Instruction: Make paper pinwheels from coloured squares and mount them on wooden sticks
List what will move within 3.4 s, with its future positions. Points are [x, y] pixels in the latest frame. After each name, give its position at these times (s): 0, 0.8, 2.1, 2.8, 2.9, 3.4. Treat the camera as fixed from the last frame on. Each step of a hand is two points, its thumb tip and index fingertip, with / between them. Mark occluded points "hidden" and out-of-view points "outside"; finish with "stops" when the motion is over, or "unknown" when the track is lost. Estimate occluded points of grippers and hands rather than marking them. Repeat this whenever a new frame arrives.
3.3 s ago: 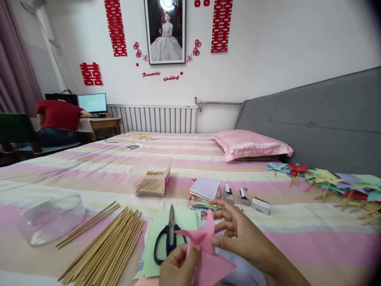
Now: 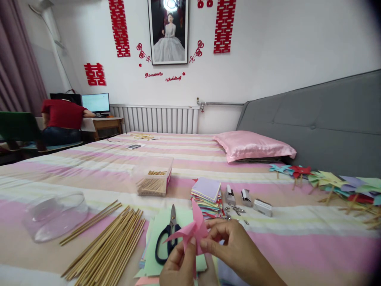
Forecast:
pink paper pinwheel: [195, 232] [196, 235] [203, 243] stops
right hand: [200, 240]/[200, 248] [202, 246]/[212, 246] [240, 211]/[238, 206] [243, 219]/[238, 220] [241, 216]/[236, 215] [240, 212]/[235, 209]

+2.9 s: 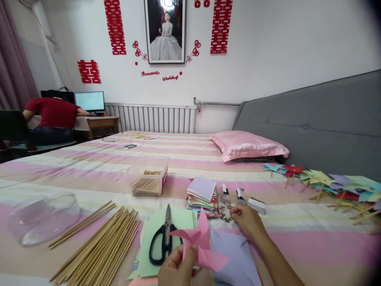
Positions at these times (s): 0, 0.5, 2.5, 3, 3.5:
small metal pin: hidden hidden [226, 208] [220, 229] [201, 247]
right hand: [235, 215]/[230, 215] [234, 211]/[229, 208] [227, 212]/[226, 208] [219, 232]/[215, 228] [207, 248]/[199, 255]

